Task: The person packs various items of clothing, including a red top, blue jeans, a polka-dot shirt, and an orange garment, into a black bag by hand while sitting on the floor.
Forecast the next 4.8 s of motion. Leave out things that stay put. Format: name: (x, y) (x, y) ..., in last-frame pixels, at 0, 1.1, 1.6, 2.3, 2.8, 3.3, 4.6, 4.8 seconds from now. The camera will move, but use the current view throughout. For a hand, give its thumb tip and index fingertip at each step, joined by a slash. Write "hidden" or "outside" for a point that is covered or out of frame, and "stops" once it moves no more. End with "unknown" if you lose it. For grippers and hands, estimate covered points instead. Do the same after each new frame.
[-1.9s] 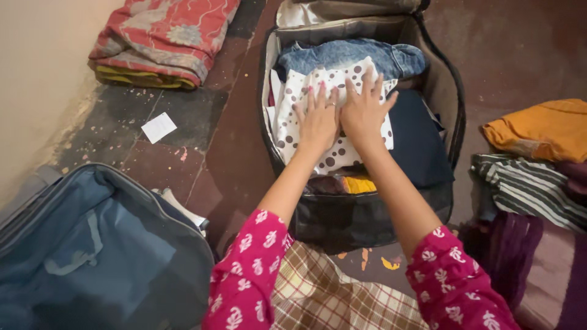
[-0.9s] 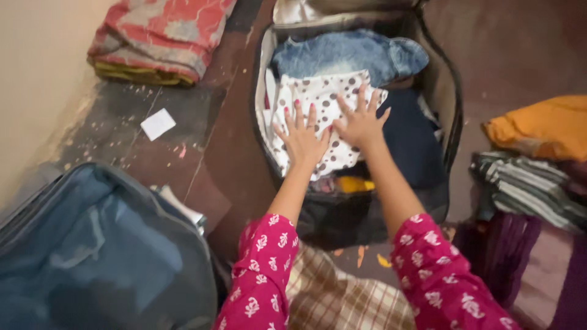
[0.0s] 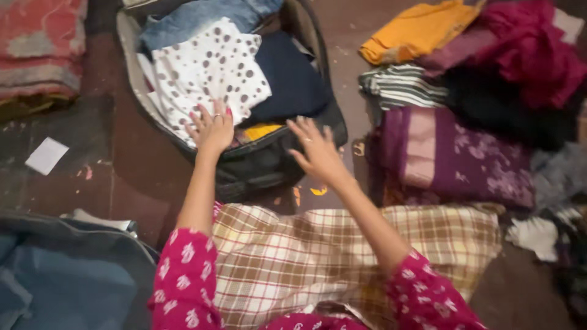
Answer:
bright pink-red top: (530, 48) (531, 53) (483, 134) (439, 168) outside (438, 185) (381, 226) (361, 236)
left hand: (231, 111)/(213, 97) (460, 179)/(460, 154) (407, 145)/(401, 139) (370, 164)/(364, 137) (473, 245)/(469, 177) (384, 196)/(371, 187) (345, 172)/(362, 175) (324, 178)/(338, 179)
right hand: (292, 153)/(292, 122) (515, 92)/(558, 80) (467, 191)/(476, 179) (474, 117)/(508, 98) outside (424, 184)/(428, 153) (397, 200)/(388, 133) (384, 209)/(375, 179)

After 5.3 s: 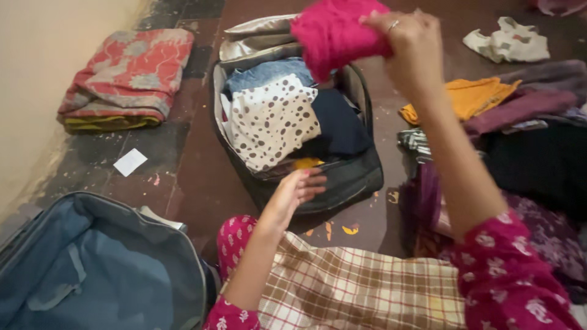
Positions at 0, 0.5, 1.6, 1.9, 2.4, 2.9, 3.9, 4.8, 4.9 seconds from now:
bright pink-red top: (338, 35) (320, 112) (322, 124) (315, 117) (323, 114) (316, 115) (318, 128) (314, 127) (315, 123)
left hand: (304, 172)/(319, 171) (305, 150)/(306, 142) (327, 119)/(318, 95) (333, 143)/(326, 116) (333, 145)/(334, 130) (340, 159)/(344, 139) (331, 115)/(319, 98) (321, 123)/(310, 105) (322, 131)/(311, 113)
right hand: (390, 44)/(366, 22) (333, 160)/(324, 134) (331, 121)/(330, 111) (338, 139)/(340, 122) (336, 175)/(336, 162) (329, 175)/(341, 167) (340, 141)/(344, 130) (328, 147)/(332, 136) (354, 161)/(352, 145)

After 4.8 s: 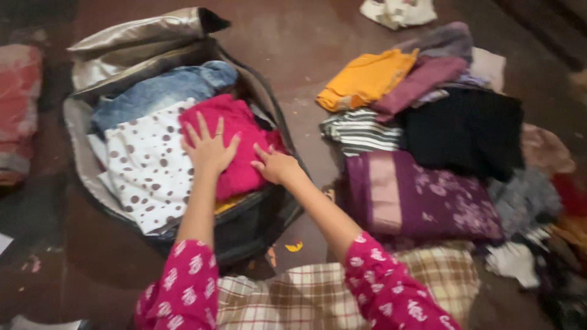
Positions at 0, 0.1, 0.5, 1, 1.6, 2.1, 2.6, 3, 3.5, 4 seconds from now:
mauve folded garment: (419, 84) (419, 84) (419, 84) (419, 84) (419, 84) (466, 110) (414, 228) (426, 236) (272, 191) (158, 97)
left hand: (238, 137)/(219, 117) (241, 148)/(222, 128) (270, 175)/(249, 148) (417, 213)/(419, 186) (450, 214)/(445, 183) (425, 200)/(418, 184) (374, 210)/(407, 204) (336, 216)/(365, 200) (207, 177)/(227, 168) (121, 106)/(89, 89)
right hand: (254, 162)/(255, 145) (285, 176)/(279, 157) (444, 181)/(465, 144) (464, 174)/(472, 139) (418, 100)/(415, 91) (479, 142)/(471, 131) (401, 299)/(404, 276) (469, 213)/(452, 211) (301, 171)/(289, 165) (175, 84)/(201, 52)

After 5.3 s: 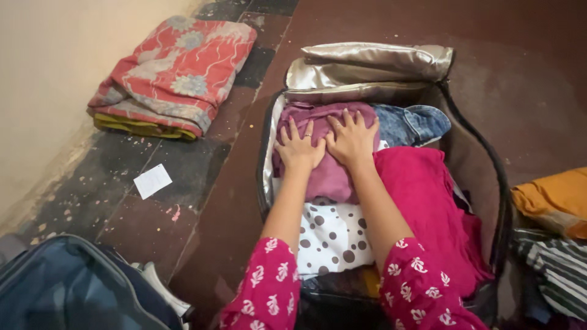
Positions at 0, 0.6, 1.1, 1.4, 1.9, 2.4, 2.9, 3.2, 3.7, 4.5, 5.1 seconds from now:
mauve folded garment: (326, 147) (329, 135) (315, 147) (297, 140) stops
orange garment: (555, 200) (555, 200) (555, 200) (555, 200) (555, 200) (555, 200) (572, 196) outside outside (557, 251) (389, 134)
left hand: (324, 140)/(310, 120) (329, 156)/(317, 132) (355, 182)/(334, 147) (347, 179)/(328, 148) (422, 251)/(408, 209) (474, 278)/(466, 224) (469, 278)/(458, 225) (475, 279)/(463, 225) (478, 217)/(477, 222) (585, 244)/(535, 160) (360, 132)/(341, 102)
right hand: (328, 134)/(331, 116) (337, 147)/(335, 127) (369, 162)/(383, 141) (363, 161)/(379, 142) (445, 307)/(452, 274) (584, 240)/outside (561, 216)/(572, 219) outside outside (549, 256)/(506, 226) (422, 132)/(453, 113)

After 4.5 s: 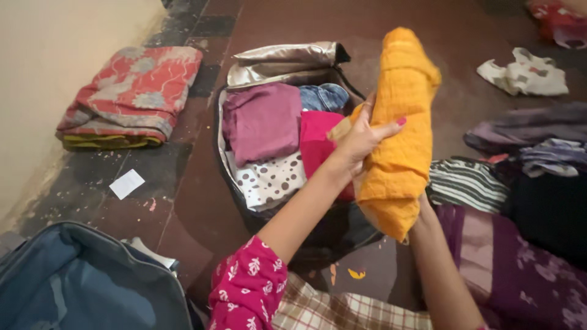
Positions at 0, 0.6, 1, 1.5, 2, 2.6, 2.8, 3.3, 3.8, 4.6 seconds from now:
orange garment: (396, 136) (318, 107) (318, 111) (311, 118) (310, 117) (306, 109) (306, 109) (310, 105) stops
left hand: (396, 121)/(377, 88) (297, 109)/(281, 90) (312, 101)/(298, 82) (312, 107)/(297, 89) (312, 109)/(298, 92) (315, 137)/(304, 114) (315, 137)/(304, 115) (311, 172)/(300, 146) (394, 264)/(399, 230) (439, 321)/(421, 276)
right hand: (402, 146)/(386, 141) (342, 103)/(361, 88) (335, 92)/(340, 69) (320, 103)/(323, 90) (319, 108)/(327, 96) (321, 135)/(331, 120) (321, 142)/(324, 126) (370, 205)/(373, 182) (533, 254)/(569, 224) (434, 206)/(450, 174)

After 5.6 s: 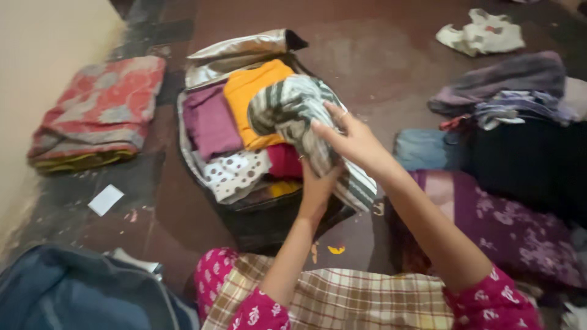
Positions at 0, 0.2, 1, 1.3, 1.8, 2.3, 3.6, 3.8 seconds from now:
green and white striped garment: (307, 128) (300, 168) (240, 134) (232, 135) (236, 140) (240, 138) (236, 138) (233, 137)
left hand: (340, 168)/(319, 143) (287, 184)/(295, 167) (230, 169)/(213, 158) (225, 205)/(223, 180) (223, 189)/(223, 178) (248, 187)/(224, 155) (240, 140)/(228, 125) (238, 143)/(228, 130)
right hand: (322, 126)/(327, 110) (314, 143)/(330, 111) (254, 128)/(268, 106) (253, 189)/(222, 150) (262, 180)/(239, 165) (238, 157)/(224, 133) (243, 135)/(237, 119) (241, 138)/(235, 123)

